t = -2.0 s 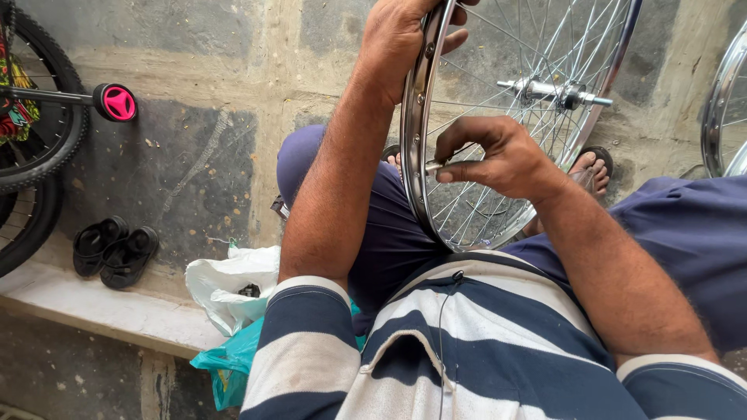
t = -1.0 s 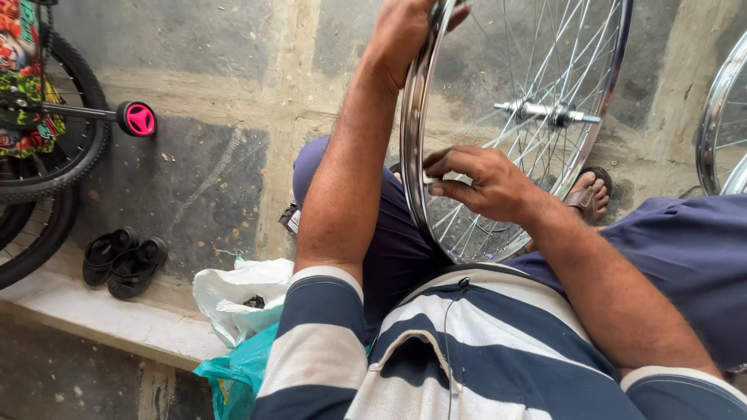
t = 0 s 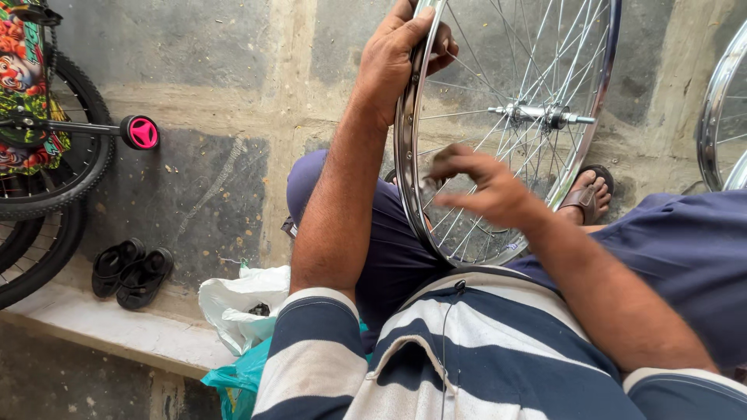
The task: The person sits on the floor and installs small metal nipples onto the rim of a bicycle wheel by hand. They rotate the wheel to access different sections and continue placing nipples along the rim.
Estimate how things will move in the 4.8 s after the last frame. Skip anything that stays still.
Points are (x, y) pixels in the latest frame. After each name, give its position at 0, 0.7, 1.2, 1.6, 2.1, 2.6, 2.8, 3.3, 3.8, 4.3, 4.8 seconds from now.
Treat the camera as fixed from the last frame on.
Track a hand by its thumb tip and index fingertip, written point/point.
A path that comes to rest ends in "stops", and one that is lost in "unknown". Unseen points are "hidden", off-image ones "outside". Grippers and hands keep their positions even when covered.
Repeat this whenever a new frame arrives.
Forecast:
chrome spoked bicycle wheel: (525, 113) (525, 107) (513, 126) (527, 111) (524, 116) (522, 119) (521, 116) (520, 109) (517, 110) (515, 115) (523, 118)
small round metal spoke wrench: (430, 184) (429, 179) (434, 190) (423, 161) (427, 175) (432, 175) (430, 175) (430, 166) (425, 166) (447, 154) (435, 172)
left hand: (422, 15)/outside (424, 6)/(441, 32) (416, 5)/(437, 3) (423, 7)/(450, 6) (404, 1)/(447, 23) (408, 1)/(443, 21) (407, 1)/(441, 20) (402, 1)/(439, 17) outside/(444, 23) outside (426, 24)/(444, 33)
right hand: (425, 203)/(421, 178) (420, 199)/(412, 169) (441, 198)/(438, 184) (430, 170)/(427, 158) (423, 187)/(426, 162) (426, 189)/(424, 156) (424, 188)/(428, 162) (425, 190)/(423, 159) (417, 191)/(411, 164) (446, 178)/(445, 163) (436, 185)/(433, 164)

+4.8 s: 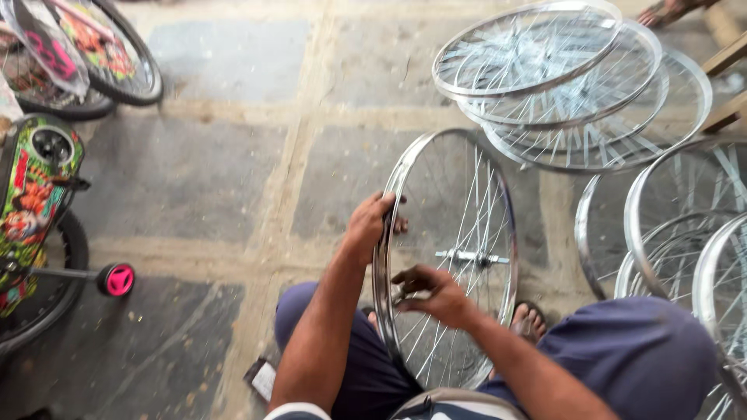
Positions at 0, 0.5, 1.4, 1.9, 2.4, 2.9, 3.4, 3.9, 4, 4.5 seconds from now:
chrome spoked bicycle wheel: (460, 257) (464, 250) (470, 241) (449, 250) (461, 253) (465, 250) (473, 247) (467, 249) stops
small round metal spoke wrench: (399, 296) (399, 294) (415, 283) (420, 294) (409, 299) (407, 288) (410, 285) (406, 292) (409, 290) (402, 289)
left hand: (390, 195)/(402, 201) (389, 190)/(402, 197) (400, 186)/(410, 191) (411, 185)/(426, 183) (418, 184)/(427, 196) (403, 187)/(414, 183) (402, 188)/(414, 188) (400, 190)/(409, 196) (400, 191)/(411, 194) (388, 191)/(398, 196)
right hand: (400, 307)/(397, 290) (403, 294)/(403, 279) (407, 309)/(401, 284) (412, 301)/(409, 282) (407, 310)/(405, 295) (411, 292)/(409, 281) (404, 303)/(403, 284) (404, 305)/(405, 287) (408, 294)/(408, 273) (397, 306)/(396, 289)

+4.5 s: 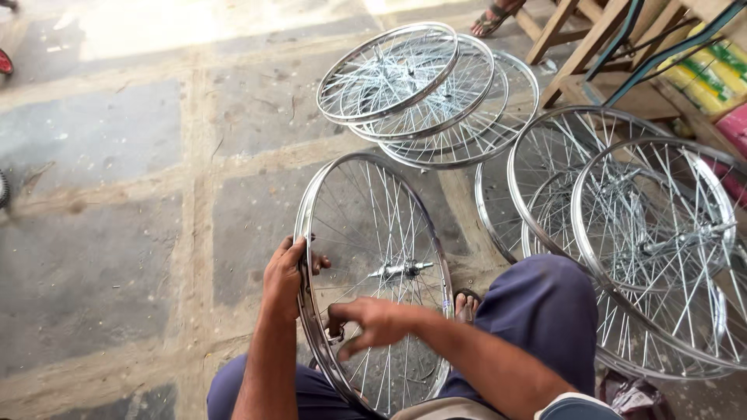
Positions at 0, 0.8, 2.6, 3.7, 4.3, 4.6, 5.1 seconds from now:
chrome spoked bicycle wheel: (388, 272) (392, 276) (394, 273) (390, 277) (387, 284) (384, 288) (392, 280)
small round metal spoke wrench: (335, 334) (339, 337) (342, 336) (341, 339) (337, 348) (338, 362) (339, 333)
left hand: (299, 237)/(312, 240) (309, 241)/(318, 243) (312, 234)/(322, 248) (308, 233)/(325, 237) (295, 226)/(320, 228) (301, 223)/(322, 224) (314, 235)/(328, 244)
right hand: (334, 353)/(329, 335) (344, 358)/(342, 341) (341, 351)/(344, 331) (345, 345)/(344, 329) (345, 358)/(337, 346) (349, 373)/(344, 358) (346, 338)/(341, 330)

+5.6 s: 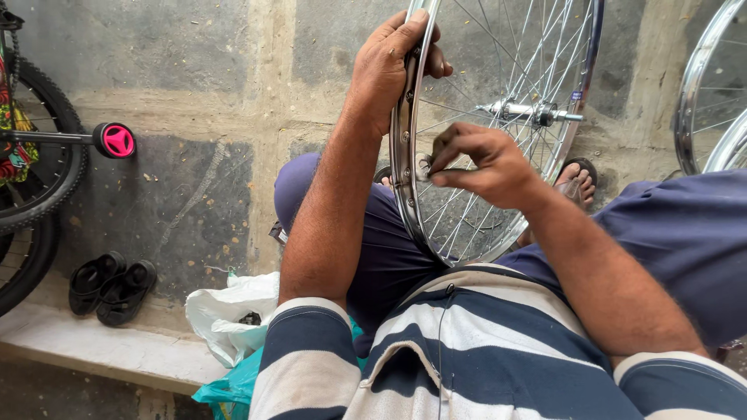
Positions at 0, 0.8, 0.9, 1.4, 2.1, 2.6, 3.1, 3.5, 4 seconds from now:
small round metal spoke wrench: (427, 168) (433, 175) (429, 169) (428, 167) (428, 171) (435, 171) (420, 195) (425, 174) (425, 176)
left hand: (416, 15)/(434, 34) (420, 16)/(439, 34) (421, 15)/(439, 33) (423, 15)/(443, 33) (423, 17)/(446, 35) (430, 8)/(449, 20) outside (410, 13)/(430, 34) (417, 19)/(433, 43)
right hand: (421, 187)/(420, 167) (422, 175)/(423, 154) (424, 185)/(425, 163) (422, 186)/(422, 158) (426, 186)/(424, 164) (430, 173)/(426, 147) (425, 206)/(420, 191) (433, 185)/(430, 168) (422, 200)/(417, 172)

